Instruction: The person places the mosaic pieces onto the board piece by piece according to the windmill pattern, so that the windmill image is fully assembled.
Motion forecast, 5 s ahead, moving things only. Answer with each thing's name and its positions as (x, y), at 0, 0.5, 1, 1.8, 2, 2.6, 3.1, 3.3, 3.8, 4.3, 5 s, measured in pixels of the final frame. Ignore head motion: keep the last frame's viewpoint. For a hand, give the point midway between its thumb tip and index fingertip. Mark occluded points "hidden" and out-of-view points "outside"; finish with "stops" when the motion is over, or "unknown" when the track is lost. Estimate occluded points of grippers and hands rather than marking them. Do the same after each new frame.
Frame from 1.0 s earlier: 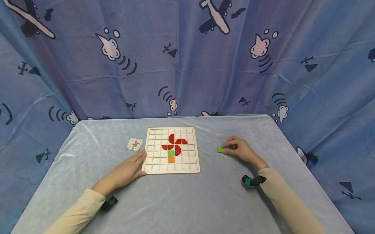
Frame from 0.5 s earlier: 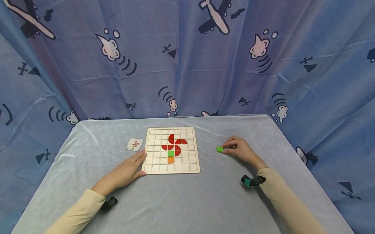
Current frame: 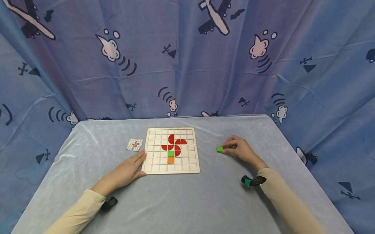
green square mosaic tile: (220, 149) (216, 150) (209, 153) (190, 162) (186, 164) (175, 167) (172, 167) stops
right hand: (227, 149) (224, 149) (217, 153) (198, 162) (194, 163) (183, 166) (180, 167) stops

